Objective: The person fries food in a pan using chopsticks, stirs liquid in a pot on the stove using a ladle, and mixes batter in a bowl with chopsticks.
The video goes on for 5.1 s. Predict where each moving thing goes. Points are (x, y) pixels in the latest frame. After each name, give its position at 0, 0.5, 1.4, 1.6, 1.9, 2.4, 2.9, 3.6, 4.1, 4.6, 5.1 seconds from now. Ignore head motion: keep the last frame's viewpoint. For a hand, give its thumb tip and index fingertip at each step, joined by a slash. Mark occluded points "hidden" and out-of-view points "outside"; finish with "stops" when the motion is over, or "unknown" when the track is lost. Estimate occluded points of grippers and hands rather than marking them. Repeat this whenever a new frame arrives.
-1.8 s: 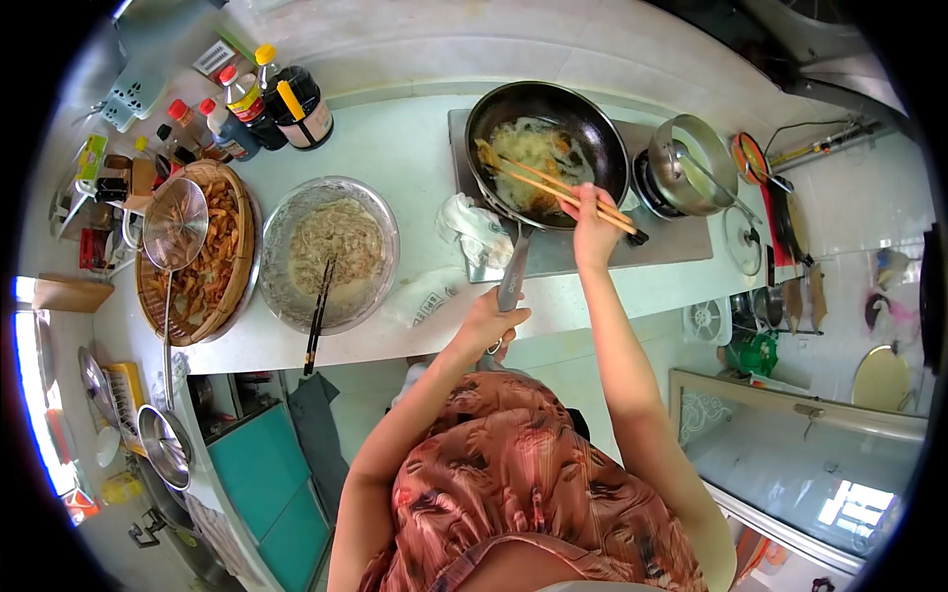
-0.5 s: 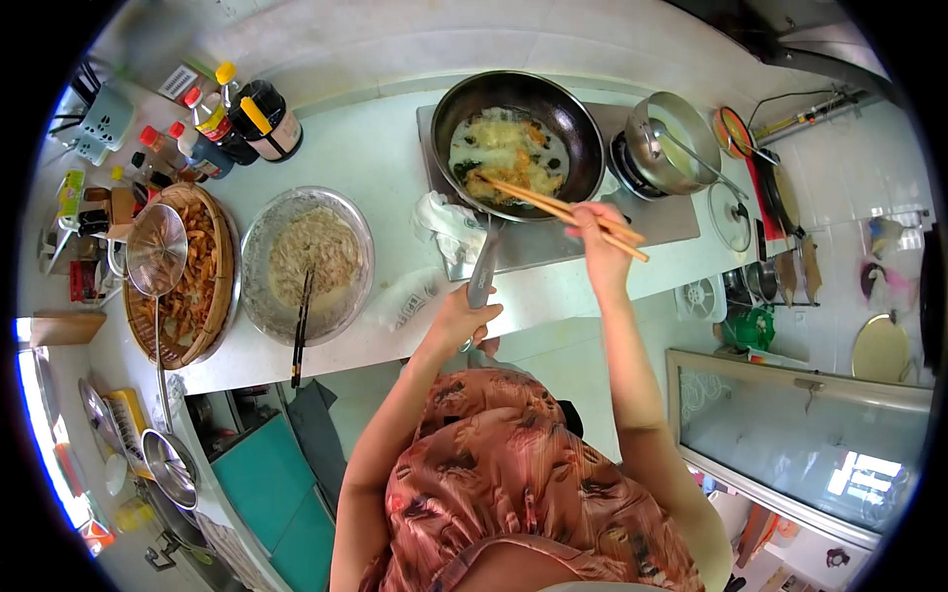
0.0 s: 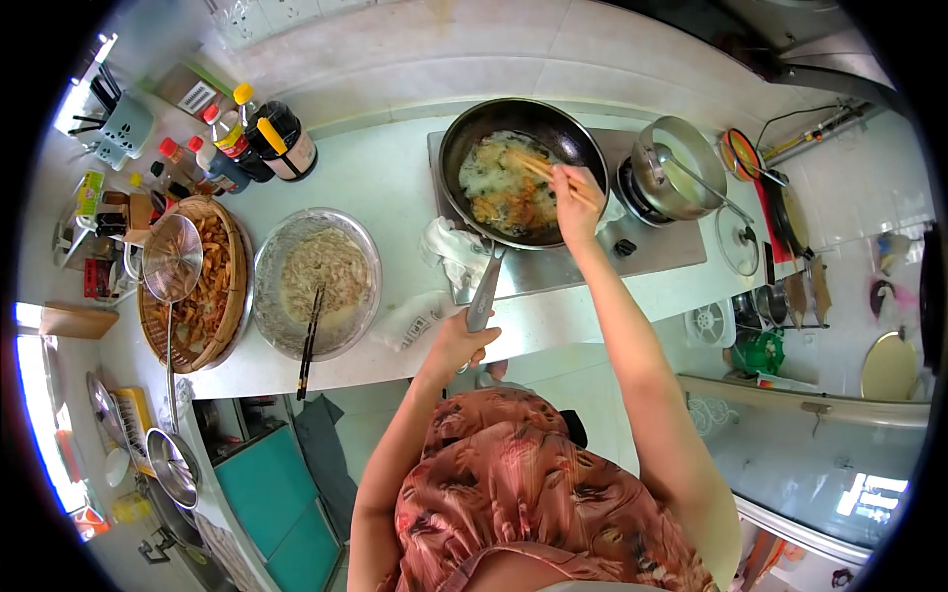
long wooden chopsticks: (557, 178) (575, 187) (627, 248) (602, 228) (532, 200) (590, 220) (628, 260) (575, 172) (572, 196) (557, 216) (606, 256)
left hand: (499, 331)/(491, 317) (498, 332)/(491, 317) (497, 332)/(491, 318) (496, 332)/(489, 319) (495, 332)/(488, 320) (495, 331)/(488, 318) (492, 333)/(485, 319) (481, 331)/(470, 323) (480, 331)/(468, 326) (480, 331)/(468, 326) (478, 332)/(471, 317)
right hand: (555, 169)/(555, 170) (582, 178)/(577, 178) (657, 242)/(650, 239) (624, 223)/(613, 220) (538, 192)/(533, 192) (627, 217)/(619, 217) (649, 256)/(641, 254) (585, 163)/(584, 166) (604, 182)/(597, 188) (583, 203)/(576, 205) (644, 251)/(634, 252)

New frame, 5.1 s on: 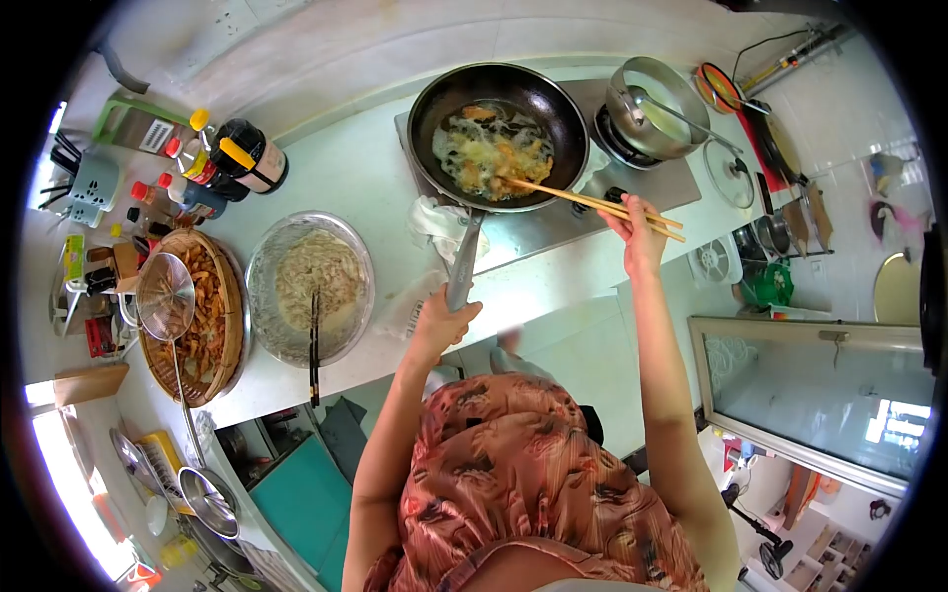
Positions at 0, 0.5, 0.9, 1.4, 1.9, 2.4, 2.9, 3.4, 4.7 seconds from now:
long wooden chopsticks: (597, 206) (569, 219) (575, 185) (584, 183) (536, 172) (563, 167) (581, 167) (564, 173) (533, 161)
right hand: (635, 195)/(625, 197) (565, 210)/(562, 201) (577, 188)/(578, 182) (610, 174)/(601, 169) (550, 163)/(542, 157) (582, 158)/(574, 149) (590, 161)/(585, 153) (570, 164)/(562, 157) (542, 147)/(534, 142)

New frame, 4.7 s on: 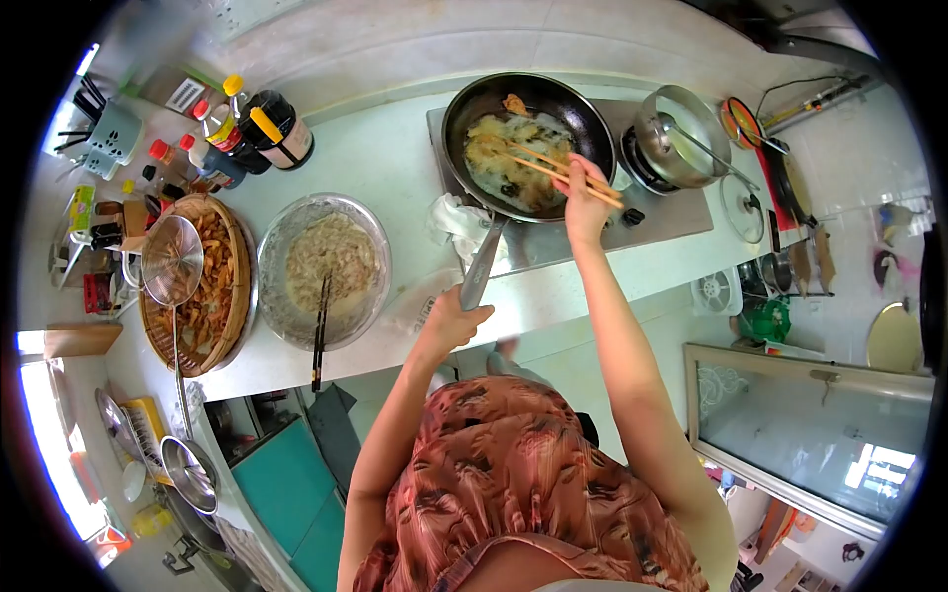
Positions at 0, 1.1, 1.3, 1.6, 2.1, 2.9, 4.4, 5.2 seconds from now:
long wooden chopsticks: (564, 175) (624, 224) (626, 229) (601, 174) (569, 138) (645, 220) (614, 209) (572, 210)
right hand: (575, 162)/(568, 156) (642, 215)/(636, 206) (641, 218)/(634, 210) (610, 160)/(602, 152) (579, 136)/(578, 129) (683, 222)/(679, 212) (622, 201)/(622, 185) (572, 200)/(567, 189)

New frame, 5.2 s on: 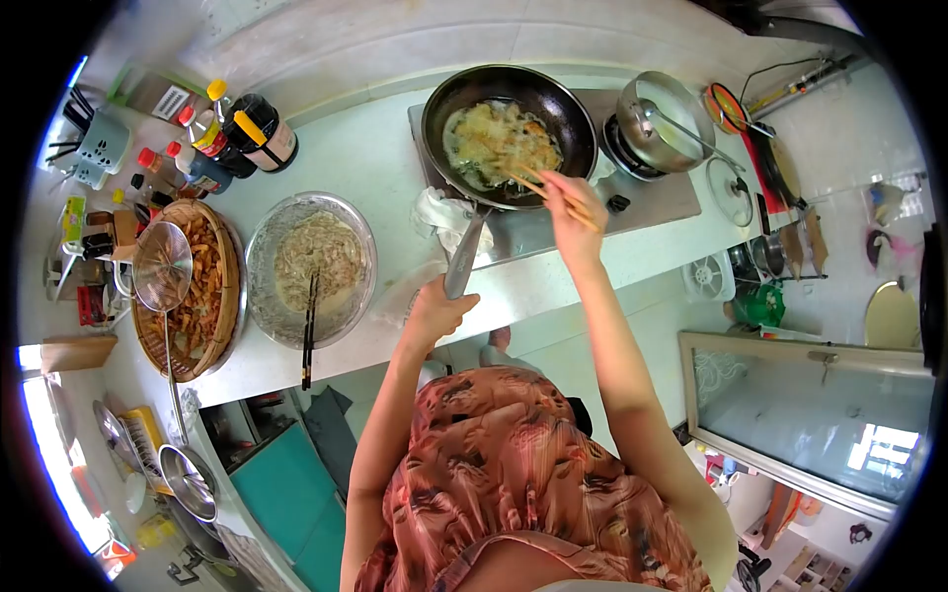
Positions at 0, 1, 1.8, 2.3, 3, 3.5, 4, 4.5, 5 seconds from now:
long wooden chopsticks: (552, 194) (570, 187) (577, 214) (596, 223) (571, 179) (546, 177) (589, 194) (558, 252) (562, 239)
left hand: (476, 297)/(460, 298) (476, 297)/(461, 296) (477, 298)/(462, 297) (476, 299)/(466, 281) (474, 303)/(462, 282) (472, 301)/(460, 279) (474, 301)/(463, 281) (516, 245)/(540, 260) (564, 242)/(576, 243)
right hand: (552, 184)/(547, 174) (588, 177)/(582, 169) (606, 207)/(601, 198) (630, 227)/(626, 216) (573, 172)/(569, 165) (551, 181)/(548, 178) (590, 194)/(589, 190) (540, 271)/(561, 257) (596, 293)/(609, 254)

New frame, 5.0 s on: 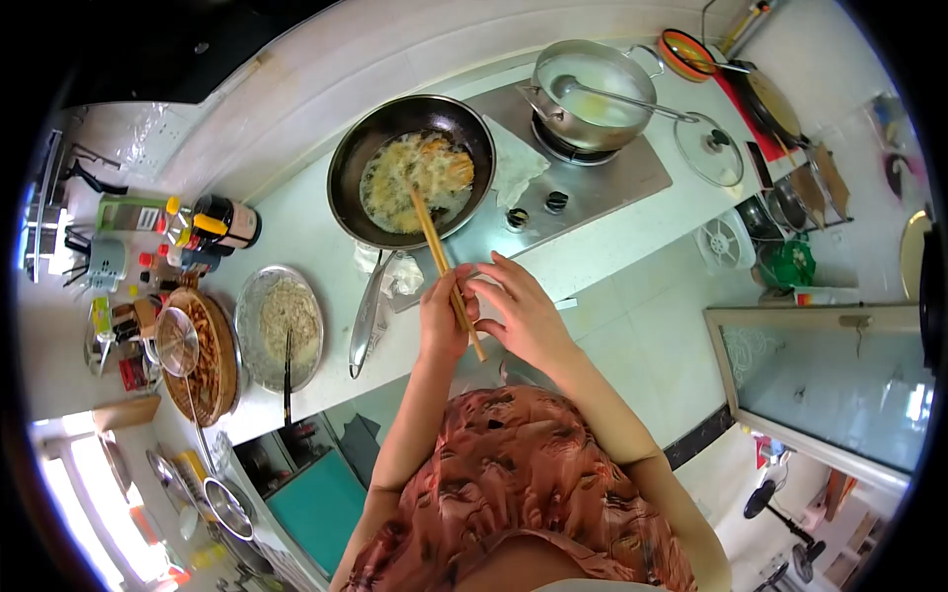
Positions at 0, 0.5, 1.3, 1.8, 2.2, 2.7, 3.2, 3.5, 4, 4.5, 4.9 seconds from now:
long wooden chopsticks: (447, 272) (462, 258) (499, 230) (490, 231) (487, 230) stops
metal ladle: (625, 99) (625, 99) (625, 99) (625, 99) (625, 99) (622, 107) (620, 95) (649, 111) (685, 98) (619, 118) (604, 98)
left hand: (449, 275)/(467, 271) (463, 258)/(479, 253) (500, 228)/(507, 217) (495, 230)/(502, 221) (492, 228)/(500, 219) (486, 230)/(495, 217) (483, 229)/(491, 215) (480, 223)/(489, 208) (474, 224)/(483, 210) (479, 228)/(489, 212) (481, 233)/(491, 216)
right hand: (481, 325)/(477, 284) (588, 216)/(587, 198) (629, 185)/(623, 169) (554, 202)/(556, 195) (553, 200)/(557, 197) (673, 124)/(674, 107) (673, 116)/(669, 112) (707, 124)/(705, 124) (734, 94)/(730, 93) (680, 129)/(679, 131) (652, 116)/(651, 118)

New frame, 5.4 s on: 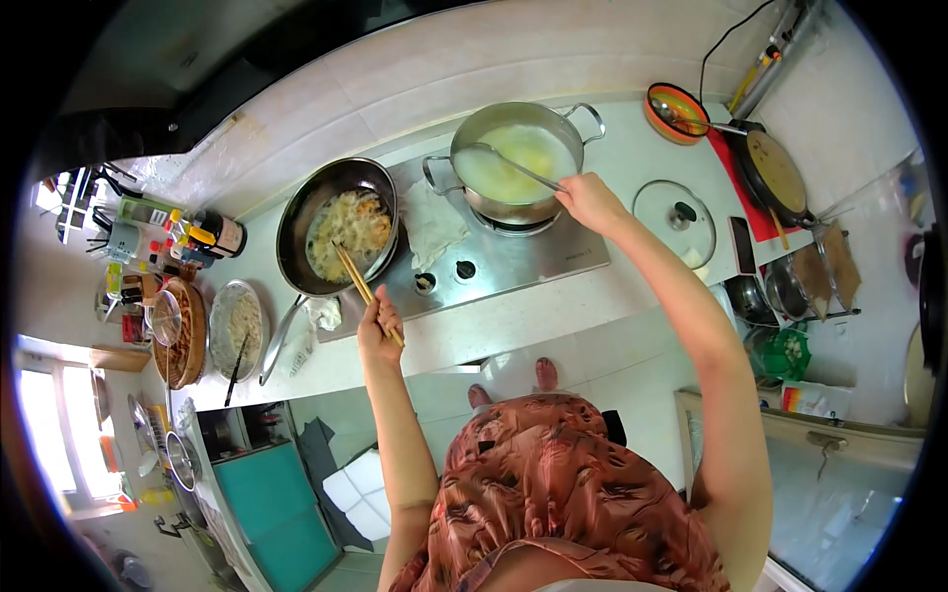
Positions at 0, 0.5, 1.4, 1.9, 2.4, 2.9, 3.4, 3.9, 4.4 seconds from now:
long wooden chopsticks: (367, 295) (371, 287) (369, 286) (369, 283) (369, 283) (363, 285) (364, 288) (374, 272) (380, 273)
metal ladle: (530, 173) (567, 168) (540, 161) (582, 145) (567, 173) (583, 169) (588, 170) (593, 175) (570, 153)
left hand: (369, 299)/(380, 285) (373, 293)/(384, 280) (373, 292)/(383, 279) (376, 290)/(387, 278) (373, 288)/(385, 278) (369, 294)/(380, 283) (369, 291)/(379, 280) (379, 285)/(391, 270) (384, 282)/(395, 269)
right hand: (560, 196)/(567, 199) (630, 184)/(623, 180) (585, 175)/(581, 170) (622, 159)/(619, 155) (616, 180)/(616, 177) (617, 187)/(619, 188) (646, 173)/(644, 175) (630, 202)/(627, 203) (602, 180)/(599, 180)

